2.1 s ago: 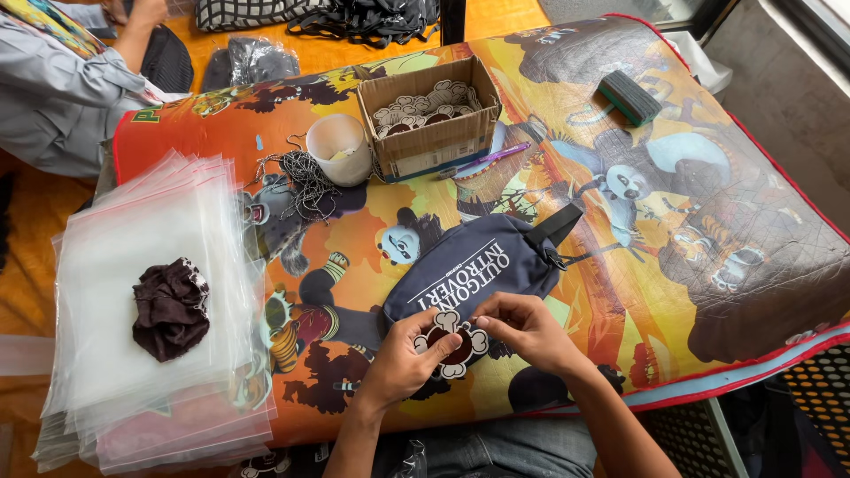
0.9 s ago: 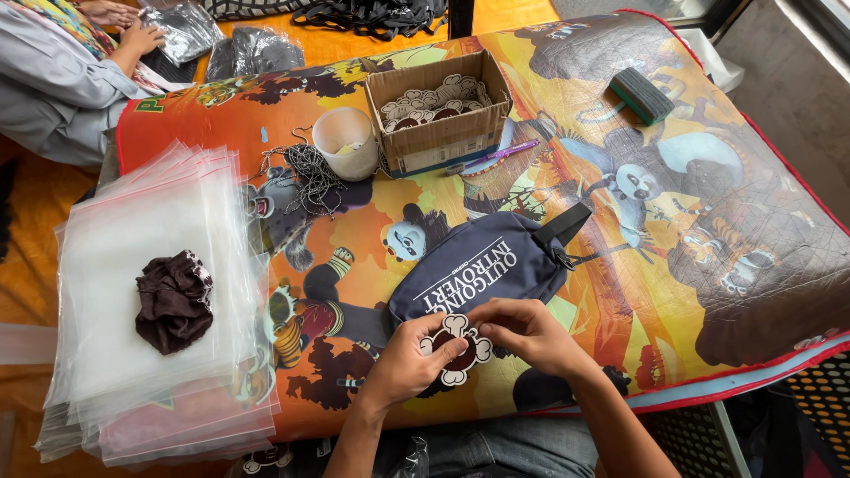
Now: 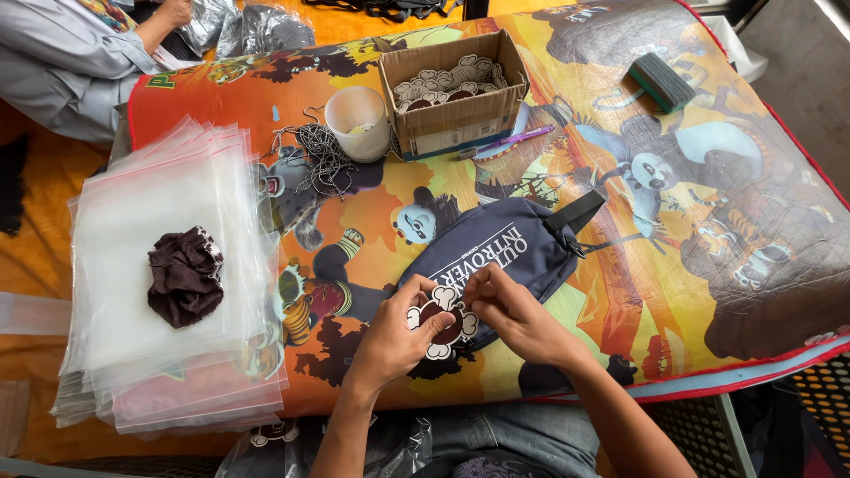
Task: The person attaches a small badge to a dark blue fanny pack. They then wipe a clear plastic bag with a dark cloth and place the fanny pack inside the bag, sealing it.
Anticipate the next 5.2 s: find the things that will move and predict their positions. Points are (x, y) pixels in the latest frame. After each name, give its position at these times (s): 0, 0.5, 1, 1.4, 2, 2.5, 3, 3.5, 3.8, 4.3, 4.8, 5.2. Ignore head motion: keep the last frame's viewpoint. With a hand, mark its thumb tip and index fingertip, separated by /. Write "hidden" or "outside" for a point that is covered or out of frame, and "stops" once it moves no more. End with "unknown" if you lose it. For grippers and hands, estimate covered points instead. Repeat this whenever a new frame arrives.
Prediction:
skull-and-crossbones badge tag: (442, 323) (440, 322) (426, 306) (436, 315) (435, 302) (434, 304) (433, 316) (429, 309) (427, 310) (438, 323) stops
left hand: (451, 312)/(439, 296) (447, 314)/(438, 296) (424, 286)/(434, 273) (449, 316)/(457, 294) (444, 311)/(444, 281) (451, 308)/(447, 309) (451, 305)/(451, 310) (454, 305)/(457, 307) (455, 308)/(459, 312) (461, 327)/(460, 331) (463, 329)/(461, 330) (463, 324)/(470, 324)
right hand: (477, 301)/(468, 294) (464, 304)/(460, 301) (477, 292)/(475, 286) (469, 305)/(466, 299) (468, 304)/(467, 296) (472, 294)/(470, 297) (463, 305)/(466, 305) (463, 347)/(470, 337) (475, 331)/(479, 305) (479, 316)/(491, 293) stops

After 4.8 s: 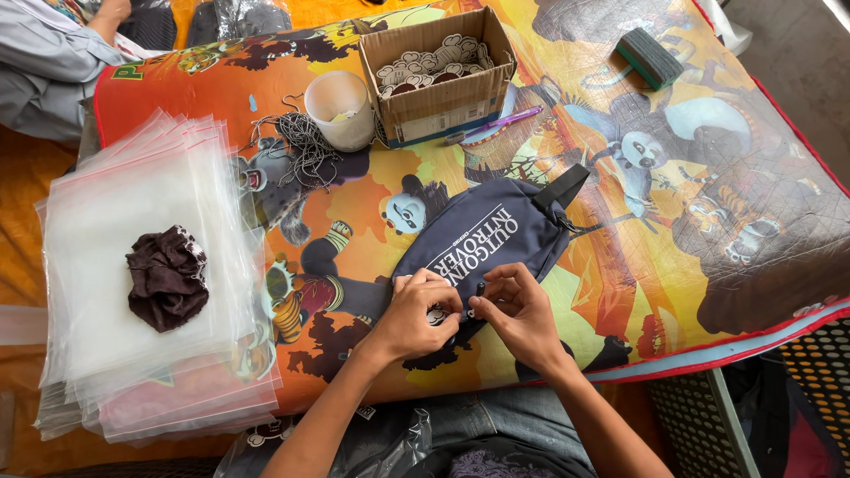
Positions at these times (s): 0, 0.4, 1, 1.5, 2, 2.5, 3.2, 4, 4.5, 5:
right hand: (474, 301)/(487, 278) (477, 300)/(486, 280) (475, 301)/(487, 280) (476, 298)/(485, 278) (475, 320)/(475, 315) (477, 315)/(479, 321) (477, 310)/(474, 318) stops

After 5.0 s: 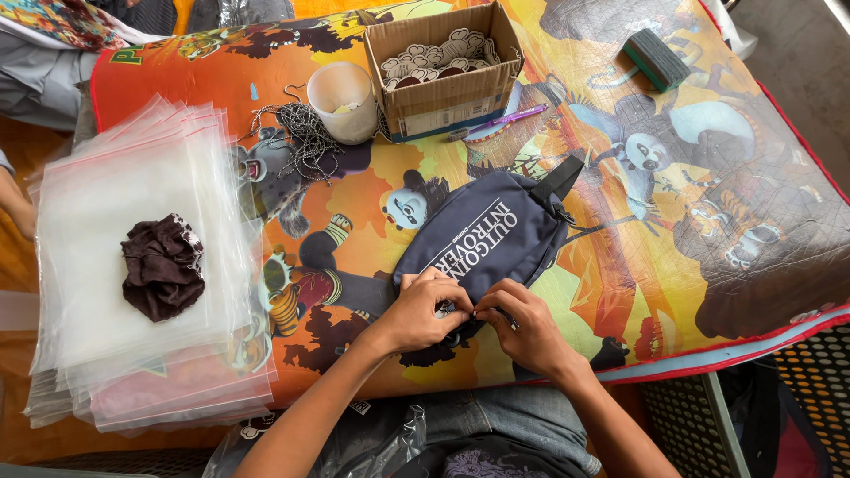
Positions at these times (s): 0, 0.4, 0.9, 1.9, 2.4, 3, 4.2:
left hand: (466, 317)/(467, 320) (468, 317)/(469, 320) (469, 316)/(466, 319) (472, 312)/(464, 321) (467, 313)/(470, 319) (437, 305)/(460, 284) (458, 311)/(458, 310)
right hand: (478, 306)/(476, 312) (478, 306)/(475, 312) (479, 304)/(476, 311) (482, 318)/(484, 327) (490, 317)/(490, 322) (481, 312)/(480, 314) (480, 306)/(478, 293)

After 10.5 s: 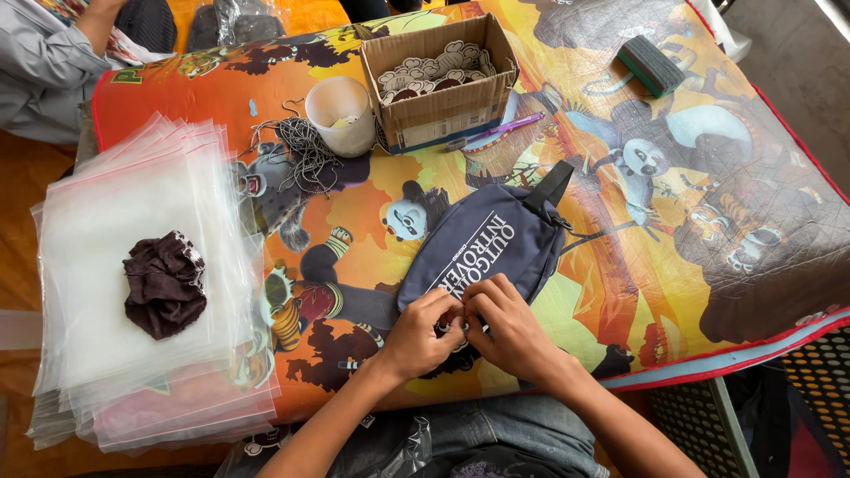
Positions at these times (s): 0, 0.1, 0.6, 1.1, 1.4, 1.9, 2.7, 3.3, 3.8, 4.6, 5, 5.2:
skull-and-crossbones badge tag: (450, 329) (451, 329) (450, 329) (449, 326) (452, 328) (433, 280) (584, 147) stops
dark blue fanny pack: (481, 254) (480, 254) (482, 255) (480, 254) (476, 263) (498, 276) (609, 210) (612, 203) stops
dark cloth: (163, 285) (163, 285) (163, 285) (163, 285) (163, 285) (163, 285) (163, 285) (163, 285) (170, 287) (491, 239) (582, 261) (561, 268)
clear plastic bag: hidden hidden hidden hidden hidden hidden hidden (135, 306) (144, 292) (359, 278) (452, 251) (447, 249)
left hand: (461, 318)/(460, 321) (462, 317)/(459, 323) (463, 311)/(462, 320) (459, 317)/(456, 322) (469, 358)/(461, 327) (456, 346)/(440, 320) (426, 303)/(419, 275) (159, 366)/(146, 349) (178, 342)/(175, 337) (446, 314)/(450, 304) (534, 320)/(556, 316) (486, 308)/(486, 292)
right hand: (469, 315)/(471, 319) (473, 315)/(474, 319) (471, 315)/(473, 319) (479, 322)/(481, 327) (482, 279)/(477, 242) (490, 245)/(507, 208) (646, 191)/(690, 177) (211, 326)/(185, 296) (178, 282)/(185, 265) (501, 213)/(499, 207) (585, 256)/(586, 239) (567, 275)/(562, 245)

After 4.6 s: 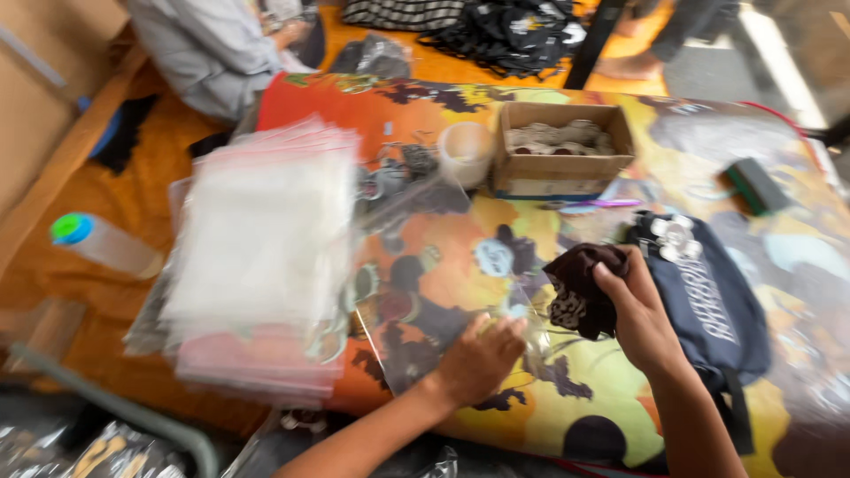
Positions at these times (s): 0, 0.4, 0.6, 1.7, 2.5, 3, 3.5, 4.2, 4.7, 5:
dark cloth: (584, 289) (670, 335) (647, 335) (469, 375) (463, 216) (480, 254) (480, 272) (512, 292) (507, 346) (629, 316)
clear plastic bag: (445, 292) (534, 293) (535, 288) (543, 308) (540, 304) (538, 311) (538, 309) (537, 307) (535, 308) (529, 309)
left hand: (515, 349)/(521, 341) (598, 382)/(623, 385) (560, 352)/(562, 339) (461, 292)/(475, 270) (484, 348)/(477, 293) (485, 354)/(477, 309) (486, 354)/(477, 308) (486, 352)/(477, 309) (478, 355)/(480, 309) (486, 354)/(480, 311)
right hand: (602, 268)/(599, 264) (672, 331)/(674, 317) (650, 343)/(648, 316) (492, 420)/(459, 391) (468, 210)/(475, 209) (490, 265)/(478, 263) (496, 301)/(487, 278) (519, 310)/(500, 284) (516, 375)/(516, 367) (610, 349)/(615, 329)

